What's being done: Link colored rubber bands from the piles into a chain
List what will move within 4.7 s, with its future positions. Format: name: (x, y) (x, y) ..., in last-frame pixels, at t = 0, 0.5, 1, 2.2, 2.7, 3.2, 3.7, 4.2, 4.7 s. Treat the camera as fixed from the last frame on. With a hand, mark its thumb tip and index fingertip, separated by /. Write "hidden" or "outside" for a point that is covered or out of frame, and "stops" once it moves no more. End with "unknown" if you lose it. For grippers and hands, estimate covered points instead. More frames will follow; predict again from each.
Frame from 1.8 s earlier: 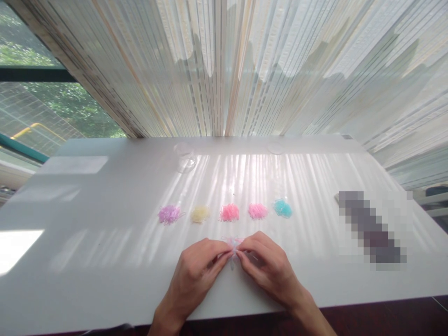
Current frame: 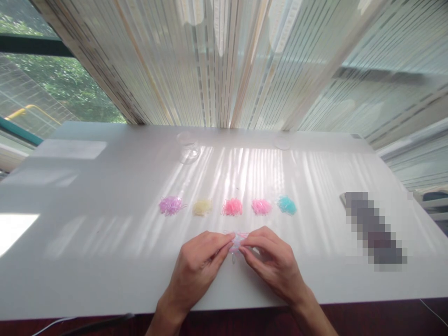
teal rubber band: hidden (244, 239) (245, 233) (263, 218) (287, 216) (290, 216) (288, 216) (288, 215) (294, 206)
left hand: (228, 245)/(238, 239) (225, 244)/(231, 240) (220, 250)/(224, 247) stops
right hand: (245, 247)/(240, 245) (249, 241)/(246, 241) (251, 235)/(246, 236) (265, 221)/(265, 224) (288, 218)/(289, 221) (291, 218)/(292, 221) (292, 218)/(293, 221) (290, 217)/(290, 221) (297, 206)/(298, 211)

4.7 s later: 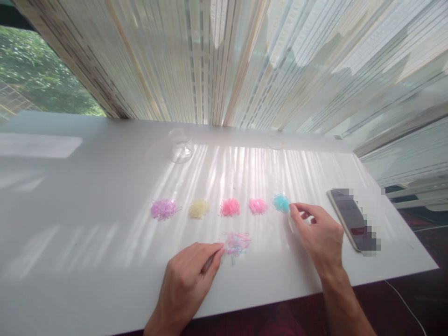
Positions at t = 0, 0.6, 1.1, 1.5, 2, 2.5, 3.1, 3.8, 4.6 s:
pink rubber band: hidden hidden hidden hidden hidden (232, 236) (236, 234) (248, 222) (254, 212)
left hand: (218, 254)/(222, 251) (222, 251)/(226, 249) (239, 253)/(241, 251) (235, 246)/(235, 247) (226, 239)/(228, 238) (225, 241)/(230, 238) (230, 241)/(233, 237) (224, 234)/(229, 231) (219, 234)/(223, 233)
right hand: (292, 204)/(292, 208) (265, 238)/(260, 234) (247, 252)/(243, 251) (248, 244)/(242, 245) (243, 234)/(240, 233) (243, 237)/(238, 237) (248, 236)/(241, 235) (255, 223)/(251, 226) (260, 216)/(255, 217)

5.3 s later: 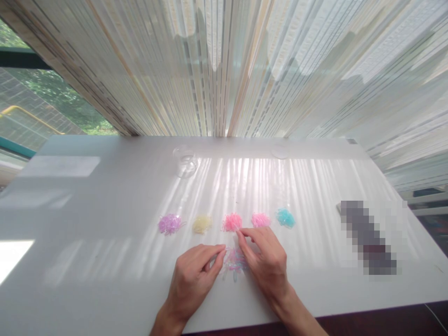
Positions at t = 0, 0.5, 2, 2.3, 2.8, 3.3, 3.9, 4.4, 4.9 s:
pink rubber band: (238, 230) (266, 227) hidden hidden hidden hidden hidden hidden hidden
purple rubber band: hidden hidden (238, 261) (238, 263) (243, 251) (225, 237) (174, 221) hidden hidden
left hand: (221, 252)/(225, 251) (221, 253)/(226, 250) (235, 264)/(240, 259) (233, 266)/(236, 263) (223, 260)/(226, 260) (219, 263)/(223, 263) (189, 269)/(194, 267) (199, 262)/(203, 260) (221, 271)/(225, 267)
right hand: (244, 233)/(239, 235) (271, 231)/(269, 233) (243, 264)/(239, 262) (243, 265)/(242, 269) (249, 252)/(245, 255) (231, 239)/(225, 241) (176, 224)/(179, 227) (206, 263)/(202, 255) (229, 268)/(224, 270)

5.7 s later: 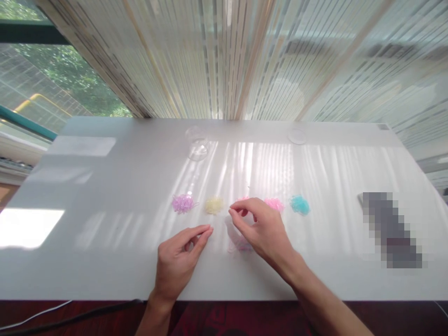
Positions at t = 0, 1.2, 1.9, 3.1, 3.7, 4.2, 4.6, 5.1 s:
purple rubber band: (212, 228) (208, 219) (214, 228) (193, 198) hidden hidden hidden hidden
purple rubber band: hidden hidden hidden (232, 230) (253, 239) (241, 244) (170, 202) hidden
left hand: (208, 232)/(210, 230) (200, 226)/(202, 219) (207, 234)/(211, 228) (190, 200)/(192, 198) (236, 247)/(238, 235) (230, 244)/(235, 246) (166, 206)/(165, 205) (166, 203)/(165, 197)
right hand: (233, 212)/(230, 214) (228, 212)/(224, 216) (220, 232)/(216, 232) (240, 231)/(238, 235) (253, 245)/(254, 245) (245, 245)/(244, 244) (261, 237)/(257, 242) (275, 238)/(270, 238)

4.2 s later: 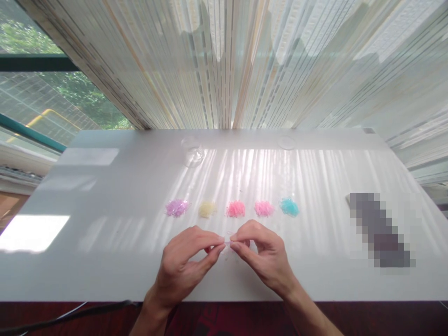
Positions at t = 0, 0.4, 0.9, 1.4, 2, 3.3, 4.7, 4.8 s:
purple rubber band: (227, 243) (166, 206) hidden hidden hidden hidden hidden hidden
teal rubber band: hidden hidden hidden hidden (250, 236) (302, 203) hidden hidden
left hand: (218, 243)/(222, 244) (162, 209)/(162, 209) (162, 207)/(162, 201) (234, 244)/(237, 237) (234, 243)/(236, 237) (231, 238)/(233, 239) (229, 244)/(233, 245) (229, 244)/(233, 244)
right hand: (231, 243)/(230, 242) (248, 237)/(244, 242) (263, 238)/(257, 238) (247, 244)/(240, 238) (256, 236)/(254, 242) (308, 206)/(301, 204) (246, 243)/(241, 243) (247, 244)/(242, 245)

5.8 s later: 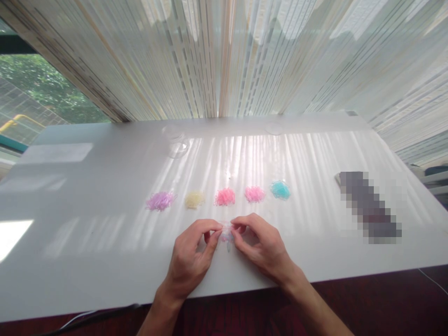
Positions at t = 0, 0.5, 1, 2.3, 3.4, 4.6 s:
pink rubber band: (226, 226) (222, 226) (220, 224) (254, 190) hidden hidden
pale rubber band: hidden hidden hidden hidden (250, 229) (239, 232)
left hand: (216, 231)/(221, 230) (214, 232)/(215, 229) (213, 229)/(215, 226) (244, 191)/(252, 192) (243, 232)/(254, 227) (230, 233)/(236, 237)
right hand: (237, 230)/(231, 225) (236, 230)/(232, 229) (237, 230)/(231, 231) (255, 233)/(250, 231) (254, 231)/(255, 231) (245, 231)/(242, 229)

